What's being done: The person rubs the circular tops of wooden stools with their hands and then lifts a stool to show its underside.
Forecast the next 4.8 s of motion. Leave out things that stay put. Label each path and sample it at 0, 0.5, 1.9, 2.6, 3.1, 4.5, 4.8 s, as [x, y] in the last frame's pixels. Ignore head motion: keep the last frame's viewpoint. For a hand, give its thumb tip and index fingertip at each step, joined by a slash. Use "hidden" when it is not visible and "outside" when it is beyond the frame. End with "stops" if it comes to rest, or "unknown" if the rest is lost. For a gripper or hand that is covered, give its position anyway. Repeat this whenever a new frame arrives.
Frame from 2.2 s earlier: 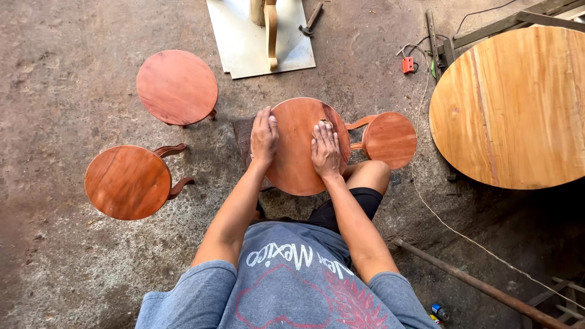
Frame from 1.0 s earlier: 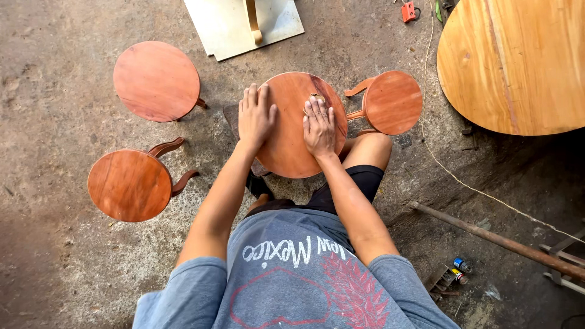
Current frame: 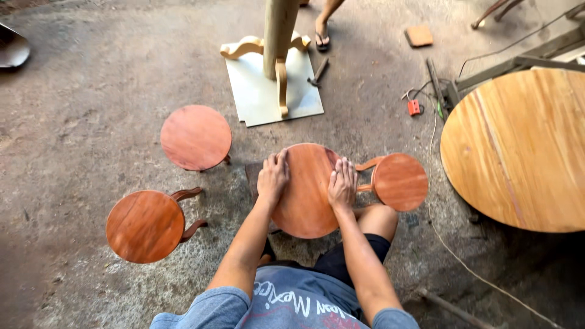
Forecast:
left hand: [286, 164]/[283, 149] [287, 156]/[284, 141] [298, 171]/[290, 155] [299, 190]/[280, 173] [293, 181]/[278, 169] [310, 172]/[326, 149] [311, 177]/[325, 151]
right hand: [334, 170]/[340, 157] [332, 179]/[338, 165] [347, 190]/[352, 176] [369, 167]/[364, 165] [354, 170]/[356, 156] [357, 175]/[358, 162] [357, 175]/[357, 162]

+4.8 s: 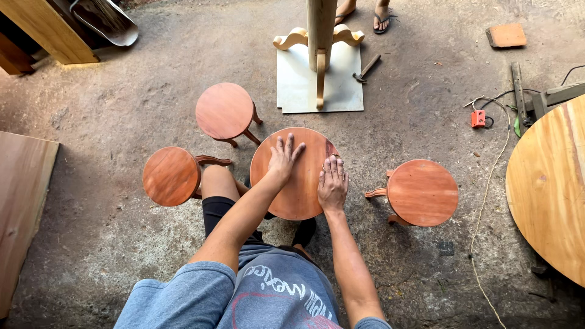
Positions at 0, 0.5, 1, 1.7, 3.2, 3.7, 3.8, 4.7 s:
small piece of sandpaper: hidden hidden [315, 157] [317, 156] [317, 155] [315, 161] [300, 172] [292, 163]
left hand: [285, 166]/[303, 144] [294, 169]/[288, 143] [262, 153]/[248, 148] [263, 151]/[249, 147] [261, 151]/[248, 149] [260, 152]/[248, 149] [258, 153]/[247, 150] [253, 157]/[247, 155]
right hand: [323, 172]/[328, 160] [321, 171]/[325, 158] [309, 173]/[312, 160] [309, 172]/[311, 160] [308, 172]/[312, 158] [303, 180]/[307, 165] [293, 189]/[295, 173] [284, 182]/[287, 166]

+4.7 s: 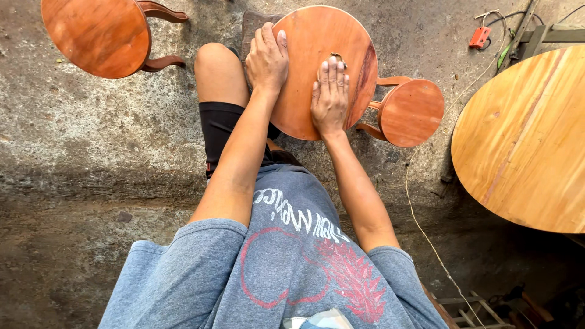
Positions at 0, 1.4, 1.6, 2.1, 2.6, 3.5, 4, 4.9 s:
small piece of sandpaper: [335, 60] [327, 76] [323, 80] [318, 73] [319, 66] [310, 53] [309, 82] [299, 97]
left hand: [282, 33]/[270, 26] [378, 84]/[379, 68] [443, 168]/[454, 147] [345, 102]/[351, 84] [274, 88]/[252, 65] [255, 88]/[231, 38] [243, 111]/[253, 74] [234, 83]/[252, 72]
right hand: [316, 84]/[325, 62] [311, 100]/[317, 79] [309, 100]/[315, 80] [310, 98]/[314, 77] [303, 89]/[307, 68] [293, 81]/[301, 60] [289, 95]/[303, 80] [276, 104]/[294, 93]

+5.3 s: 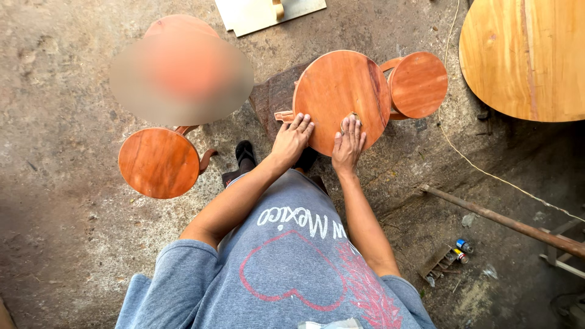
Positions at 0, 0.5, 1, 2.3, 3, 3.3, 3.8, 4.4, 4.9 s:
small piece of sandpaper: [353, 118] [352, 117] [350, 117] [350, 118] [349, 117] [350, 118] [350, 117] [332, 117] [339, 112]
left hand: [304, 137]/[310, 121] [301, 139]/[309, 122] [302, 138]/[308, 122] [301, 139]/[307, 121] [301, 138]/[308, 121] [301, 138]/[308, 121] [301, 139]/[308, 121] [313, 112]/[308, 85] [313, 95]/[310, 67]
right hand: [338, 133]/[346, 117] [337, 133]/[345, 117] [337, 133]/[344, 117] [336, 133]/[343, 118] [336, 133]/[343, 118] [336, 133]/[344, 118] [336, 133]/[344, 118] [324, 136]/[326, 119] [329, 133]/[330, 117]

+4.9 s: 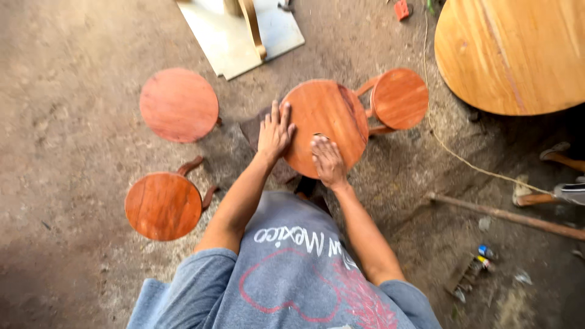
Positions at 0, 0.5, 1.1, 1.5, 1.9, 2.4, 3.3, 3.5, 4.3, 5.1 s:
small piece of sandpaper: [319, 138] [330, 126] [348, 112] [348, 110] [348, 110] [349, 111] [335, 76] [326, 64] hidden hidden
left hand: [293, 126]/[285, 103] [294, 122]/[287, 100] [300, 121]/[288, 105] [300, 118]/[287, 104] [298, 119]/[286, 103] [297, 119]/[285, 102] [286, 97]/[281, 103] [282, 101]/[279, 108] [276, 109]/[274, 114] [272, 111]/[269, 120]
right hand: [314, 158]/[312, 144] [324, 144]/[324, 128] [343, 132]/[342, 116] [344, 131]/[342, 114] [344, 130]/[342, 113] [340, 131]/[339, 115] [329, 97]/[327, 79] [322, 94]/[320, 75] [328, 85]/[325, 67] [329, 75]/[330, 77]

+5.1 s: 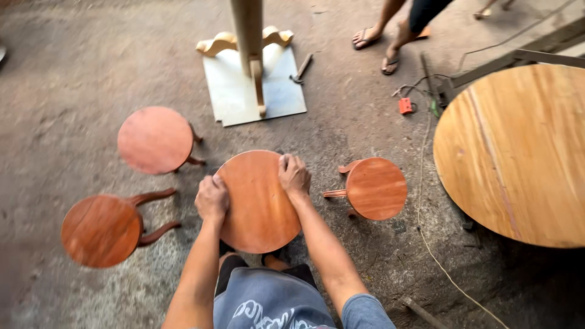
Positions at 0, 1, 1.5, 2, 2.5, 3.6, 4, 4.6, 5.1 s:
right hand: [281, 159]/[284, 161] [282, 158]/[286, 160] [282, 158]/[285, 159] [282, 158]/[285, 160] [284, 158]/[288, 159] [281, 161]/[285, 161] [281, 160]/[285, 162] [268, 171]/[271, 153] [266, 171]/[267, 156]

